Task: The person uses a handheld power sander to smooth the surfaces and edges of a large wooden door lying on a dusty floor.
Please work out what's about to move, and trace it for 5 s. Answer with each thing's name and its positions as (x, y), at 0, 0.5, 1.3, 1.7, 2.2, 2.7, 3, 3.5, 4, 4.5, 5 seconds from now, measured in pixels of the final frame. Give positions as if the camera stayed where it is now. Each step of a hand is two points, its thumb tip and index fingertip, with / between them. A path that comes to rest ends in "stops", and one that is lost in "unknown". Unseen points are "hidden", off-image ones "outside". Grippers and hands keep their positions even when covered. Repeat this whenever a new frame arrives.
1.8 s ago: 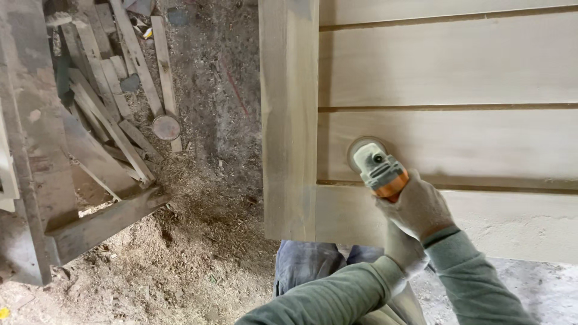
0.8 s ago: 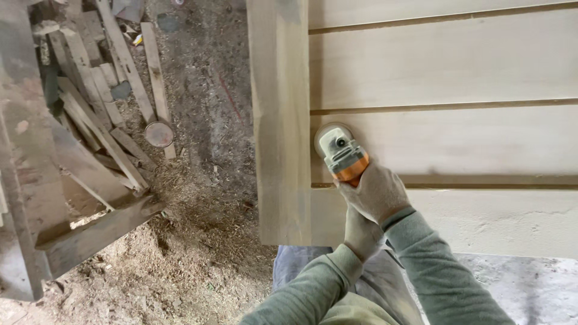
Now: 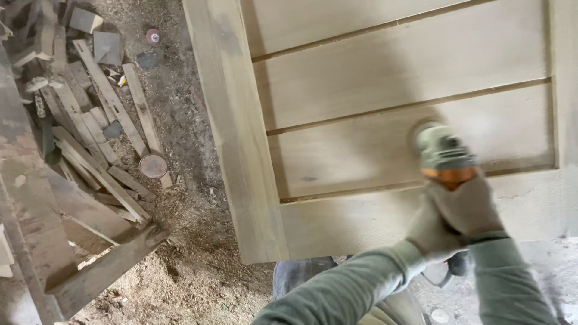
orange and grey power sander: (448, 166) (351, 162) (509, 164) (415, 171) (406, 189) (526, 168) (498, 139) (340, 166) (469, 168) outside (512, 207)
left hand: (481, 237)/(449, 198) (409, 217)/(390, 191) (528, 242)/(484, 197) (461, 241)/(439, 198) (471, 245)/(460, 230) (558, 246)/(541, 207) (524, 220)/(485, 177) (395, 220)/(388, 205) (516, 239)/(495, 212) outside/(546, 236) (529, 291)/(484, 230)
right hand: (431, 181)/(449, 165) (350, 180)/(370, 171) (482, 175)/(508, 170) (398, 187)/(423, 179) (404, 210)/(421, 196) (498, 183)/(517, 177) (473, 155)/(493, 149) (334, 186)/(355, 174) (447, 185)/(465, 175) (559, 225)/(573, 229) (485, 218)/(500, 219)

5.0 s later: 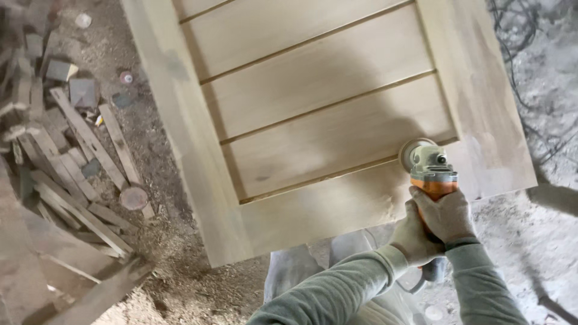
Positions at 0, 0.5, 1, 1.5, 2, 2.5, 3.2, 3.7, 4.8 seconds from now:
orange and grey power sander: (433, 179) (325, 201) (255, 227) (288, 223) (362, 206) (454, 183) (486, 166) (480, 168) (316, 213)
left hand: (455, 248)/(418, 203) (357, 261)/(327, 225) (296, 266)/(272, 241) (336, 259)/(313, 236) (414, 256)/(389, 225) (502, 245)/(468, 205) (499, 233)/(482, 198) (518, 227)/(504, 199) (355, 264)/(326, 231)
right hand: (413, 191)/(429, 191) (311, 219)/(324, 207) (246, 249)/(265, 230) (281, 244)/(299, 227) (353, 226)/(373, 211) (437, 201)/(450, 187) (469, 177)/(482, 176) (469, 179)/(487, 175) (303, 234)/(321, 222)

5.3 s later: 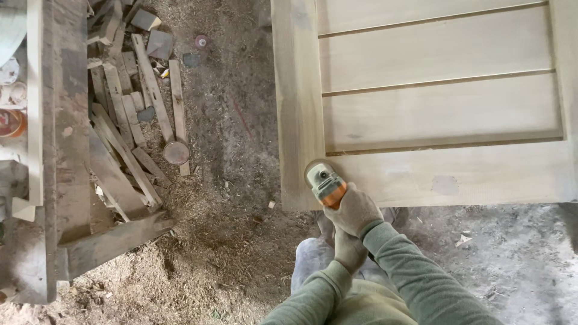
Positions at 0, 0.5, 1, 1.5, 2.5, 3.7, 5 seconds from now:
orange and grey power sander: (330, 189) (362, 198) (349, 192) (371, 187) (377, 225) outside (431, 222)
left hand: (374, 227)/(354, 208) (408, 235)/(395, 219) (399, 226)/(379, 208) (412, 223)/(393, 210) (442, 263)/(435, 248) outside (458, 294)/(429, 249)
right hand: (327, 208)/(345, 194) (356, 216)/(370, 204) (341, 209)/(358, 193) (364, 205)/(377, 189) (373, 241)/(387, 220) (555, 247)/(571, 242) (417, 237)/(434, 230)

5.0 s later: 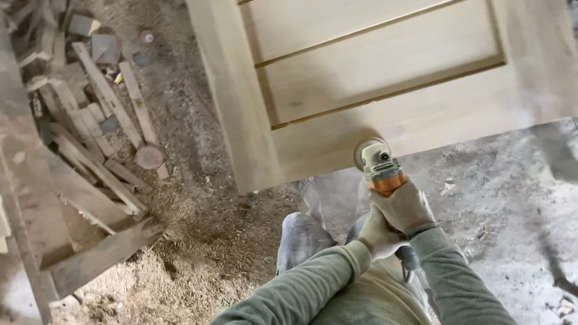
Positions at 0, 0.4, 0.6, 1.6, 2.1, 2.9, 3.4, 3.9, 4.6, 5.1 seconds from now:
orange and grey power sander: (385, 175) (303, 189) (283, 188) (426, 162) (503, 151) (489, 133) (397, 153) (305, 171) (395, 150) (359, 135)
left hand: (417, 240)/(389, 202) (349, 228)/(338, 209) (327, 217)/(318, 201) (483, 203)/(467, 194) (559, 208)/(536, 197) (520, 200)/(474, 169) (429, 213)/(394, 181) (346, 203)/(337, 186) (437, 196)/(421, 181) (392, 192)/(370, 168)
right hand: (371, 193)/(389, 182) (296, 206)/(312, 190) (283, 206)/(300, 190) (414, 181)/(436, 170) (486, 170)/(504, 160) (468, 149)/(483, 143) (382, 170)/(399, 157) (303, 189)/(317, 178) (383, 171)/(399, 158) (347, 154)/(356, 141)

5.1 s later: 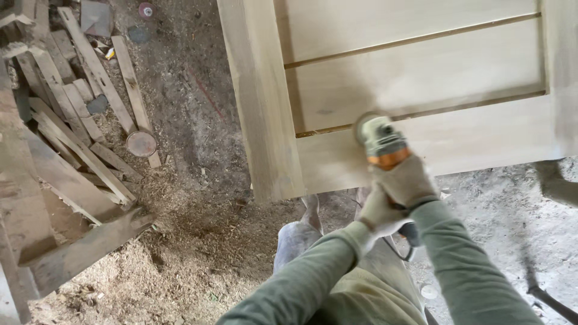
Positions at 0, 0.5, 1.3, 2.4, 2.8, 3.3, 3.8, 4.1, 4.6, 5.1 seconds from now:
orange and grey power sander: (387, 151) (335, 160) (567, 139) (294, 178) (379, 174) (523, 163) (474, 176) (377, 184) (346, 199) (463, 180)
left hand: (421, 214)/(394, 185) (344, 212)/(334, 199) (320, 158)/(313, 123) (233, 118)/(225, 87) (313, 159)/(318, 125) (333, 166)/(341, 130) (336, 165)/(343, 131) (315, 132)/(322, 102) (301, 115)/(308, 90) (388, 148)/(401, 113)
right hand: (373, 169)/(382, 156) (332, 181)/(348, 165) (539, 145)/(555, 150) (290, 192)/(309, 181) (368, 190)/(385, 182) (499, 174)/(509, 174) (456, 181)/(471, 184) (365, 195)/(384, 198) (345, 215)/(358, 207) (458, 197)/(473, 191)

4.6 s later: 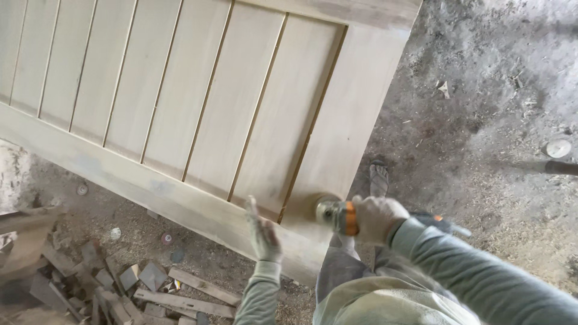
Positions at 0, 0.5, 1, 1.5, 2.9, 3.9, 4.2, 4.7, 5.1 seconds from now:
orange and grey power sander: (347, 218) (385, 116) (449, 4) (434, 77) (429, 41) (412, 90) (445, 77) (441, 60) outside
left hand: (261, 216)/(250, 197) (327, 159)/(304, 137) (346, 79)/(329, 53) (349, 75)/(331, 51) (346, 76)/(329, 52) (345, 78)/(329, 54) (347, 77)/(333, 51) (338, 82)/(324, 58) (340, 80)/(325, 56)
right hand: (359, 228)/(361, 212) (396, 129)/(401, 111) (450, 28)/(458, 11) (428, 78)/(421, 77) (427, 36)/(412, 48) (410, 87)/(398, 88) (439, 78)/(432, 75) (443, 68)/(448, 56) (459, 19)/(470, 0)

